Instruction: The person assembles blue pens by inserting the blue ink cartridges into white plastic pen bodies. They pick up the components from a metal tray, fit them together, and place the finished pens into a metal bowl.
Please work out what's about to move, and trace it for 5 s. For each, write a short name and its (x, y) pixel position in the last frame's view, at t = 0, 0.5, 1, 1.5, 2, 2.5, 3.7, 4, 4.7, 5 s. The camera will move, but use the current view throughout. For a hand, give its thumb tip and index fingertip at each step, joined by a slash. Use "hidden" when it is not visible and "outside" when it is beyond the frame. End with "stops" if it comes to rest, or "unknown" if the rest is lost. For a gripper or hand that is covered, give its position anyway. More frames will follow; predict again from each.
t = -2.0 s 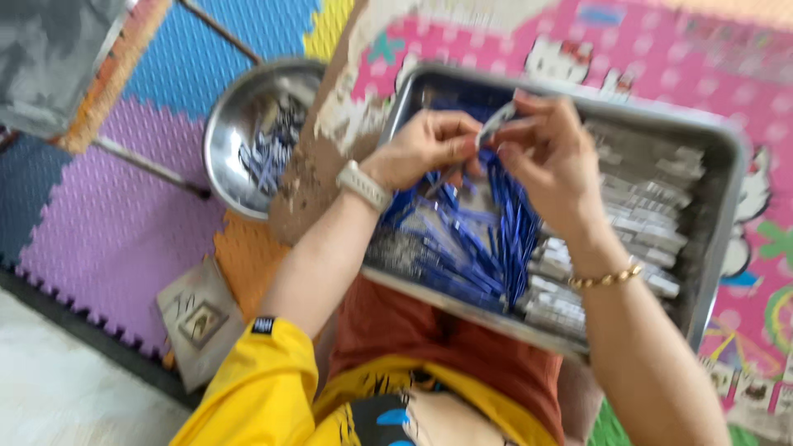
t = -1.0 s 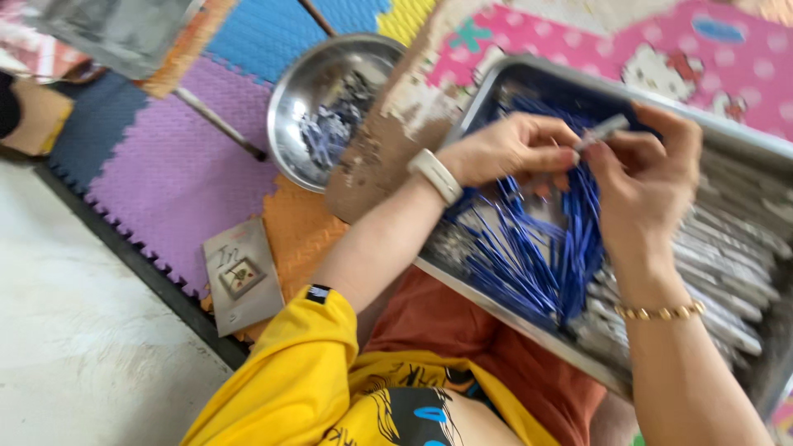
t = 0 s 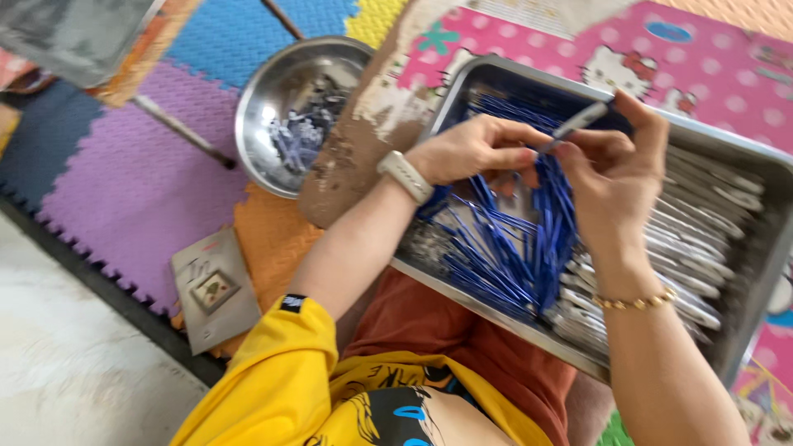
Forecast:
left hand: (533, 158)/(557, 147) (535, 157)/(559, 147) (541, 162)/(562, 152) (545, 171)/(564, 159) (538, 165)/(559, 149) (541, 170)/(560, 159) (543, 175)/(560, 168) (543, 175)/(562, 168) (541, 164)/(567, 152) (539, 166)/(564, 156)
right hand: (561, 143)/(613, 100) (554, 146)/(605, 106) (556, 142)/(612, 108) (559, 143)/(633, 96) (540, 151)/(616, 96) (559, 143)/(627, 95) (547, 146)/(536, 129) (548, 146)/(539, 127) (541, 150)/(653, 76) (543, 153)/(613, 91)

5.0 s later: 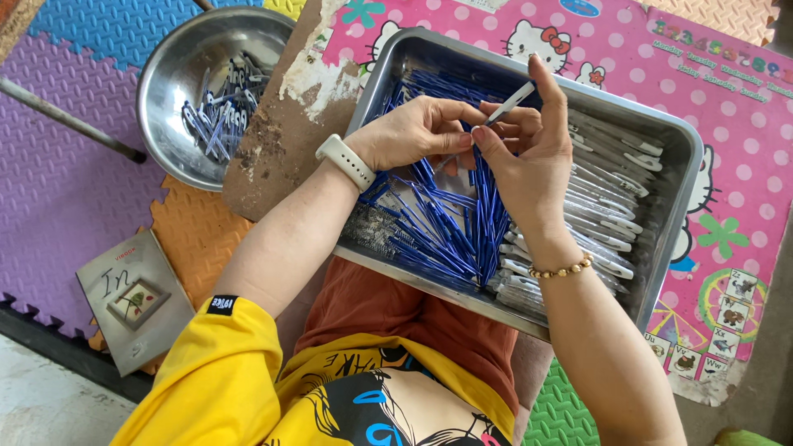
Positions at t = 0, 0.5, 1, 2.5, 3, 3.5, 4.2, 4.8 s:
left hand: (474, 140)/(495, 130) (473, 146)/(505, 120) (478, 152)/(493, 147) (480, 150)/(499, 135) (478, 151)/(500, 135) (472, 146)/(490, 133) (478, 152)/(496, 141) (478, 151)/(493, 145)
right hand: (476, 127)/(536, 62) (475, 123)/(500, 82) (483, 123)/(478, 103) (494, 120)/(497, 99) (484, 122)/(508, 80) (470, 132)/(532, 62) (478, 123)/(475, 101) (476, 123)/(503, 76)

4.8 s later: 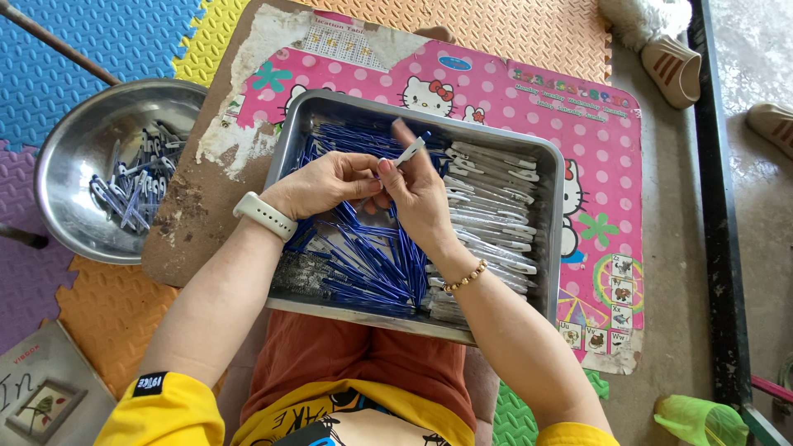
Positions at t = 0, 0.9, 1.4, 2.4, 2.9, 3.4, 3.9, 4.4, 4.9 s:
right hand: (379, 165)/(395, 123) (383, 165)/(417, 113) (383, 166)/(422, 115) (388, 160)/(422, 107) (380, 168)/(414, 112) (390, 163)/(429, 111) (385, 164)/(429, 111) (380, 172)/(414, 113) (388, 167)/(424, 108)

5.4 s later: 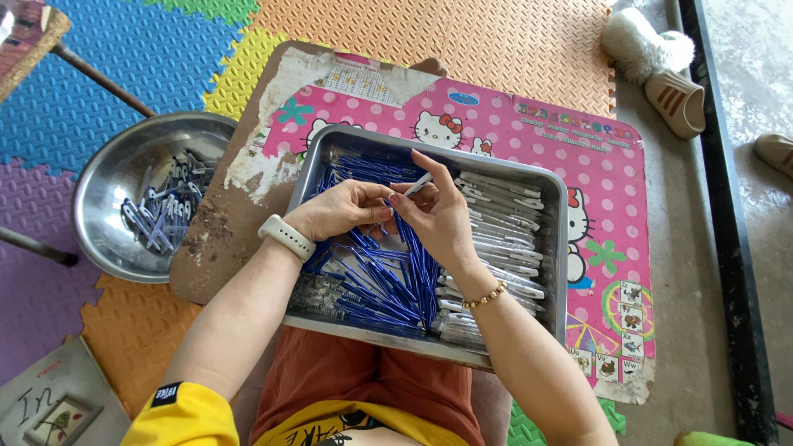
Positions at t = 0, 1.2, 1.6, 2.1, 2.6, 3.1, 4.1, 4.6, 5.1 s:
white and clear pen with blue clicker: (401, 196) (179, 152) hidden hidden hidden hidden hidden hidden hidden
white and clear pen barrel: hidden hidden hidden hidden (461, 202) (426, 174) (389, 184) (379, 165) (378, 168)
blue ink cartridge: hidden hidden hidden hidden (401, 201) (412, 184) (458, 163) (391, 239) (351, 283)
left hand: (396, 216)/(411, 205) (178, 157)/(185, 146) (168, 157)/(160, 137) (417, 236)/(420, 221) (410, 199)/(412, 198) (412, 188)/(421, 187) (383, 185)/(400, 193) (375, 169)/(392, 170) (375, 171)/(391, 174)
right hand: (391, 200)/(418, 148) (434, 185)/(437, 168) (433, 192)/(430, 176) (476, 196)/(478, 190) (458, 215)/(466, 201) (426, 174)/(443, 165) (459, 156)/(492, 136) (369, 247)/(357, 233) (336, 293)/(330, 269)

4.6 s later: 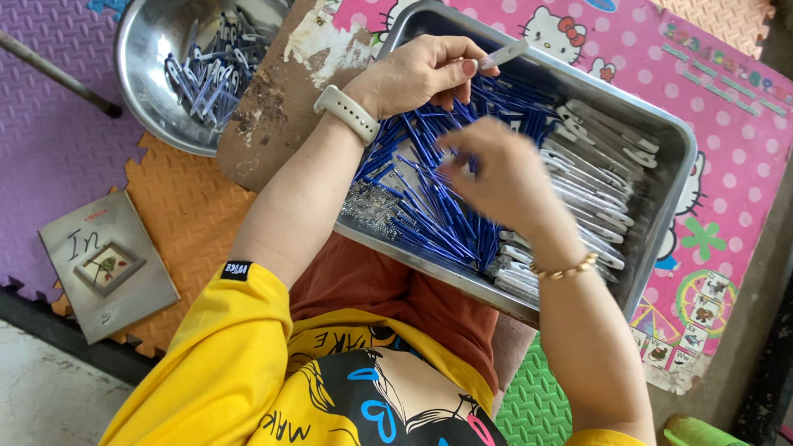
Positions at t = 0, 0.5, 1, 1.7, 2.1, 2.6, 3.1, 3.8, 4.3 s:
white and clear pen barrel: (483, 63) (481, 67) (482, 68) (484, 78) (486, 91) (488, 96) (485, 98) (488, 103) (487, 44)
blue ink cartridge: (473, 161) (410, 201) (447, 173) (533, 108) (592, 94) (582, 90) (608, 85) hidden hidden
small metal spring: hidden hidden (401, 166) (487, 107) (542, 83) hidden hidden hidden hidden
left hand: (478, 67)/(496, 74) (478, 71)/(494, 79) (478, 71)/(494, 79) (479, 79)/(496, 92) (481, 94)/(504, 96) (480, 99)/(503, 107) (480, 93)/(504, 104) (482, 105)/(503, 115) (474, 62)/(504, 56)
right hand: (444, 165)/(435, 145) (391, 207)/(390, 179) (410, 171)/(403, 159) (506, 104)/(506, 93) (557, 80)/(582, 68) (559, 74)/(542, 75) (681, 83)/(616, 80) (557, 82)/(532, 65) (444, 196)/(458, 194)

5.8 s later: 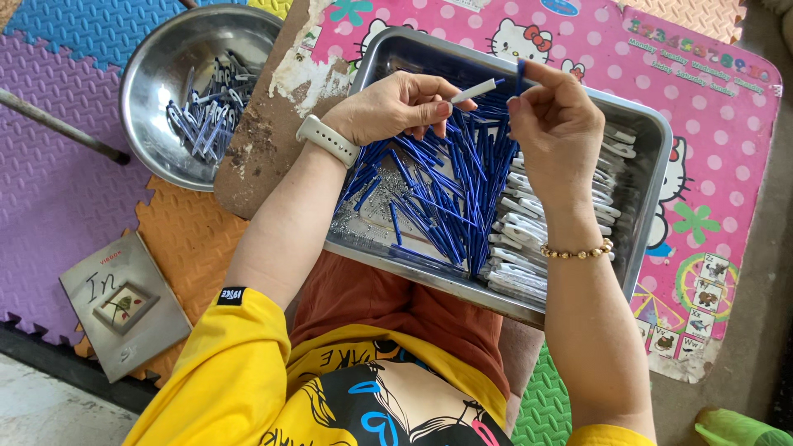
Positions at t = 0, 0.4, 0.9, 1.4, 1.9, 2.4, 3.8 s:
short blue pen plunger: (519, 78) (506, 85) (515, 81) (507, 96) (523, 87) hidden hidden
left hand: (452, 111)/(473, 107) (451, 111)/(472, 107) (451, 115)/(471, 111) (451, 119)/(471, 114) (451, 121)/(471, 119) (449, 118)/(471, 120) (450, 116)/(464, 134)
right hand: (513, 101)/(519, 69) (507, 106)/(506, 80) (500, 101)/(521, 74) (511, 98)/(503, 87) (533, 81)/(544, 71) (506, 90)/(504, 90) (495, 96)/(492, 98)

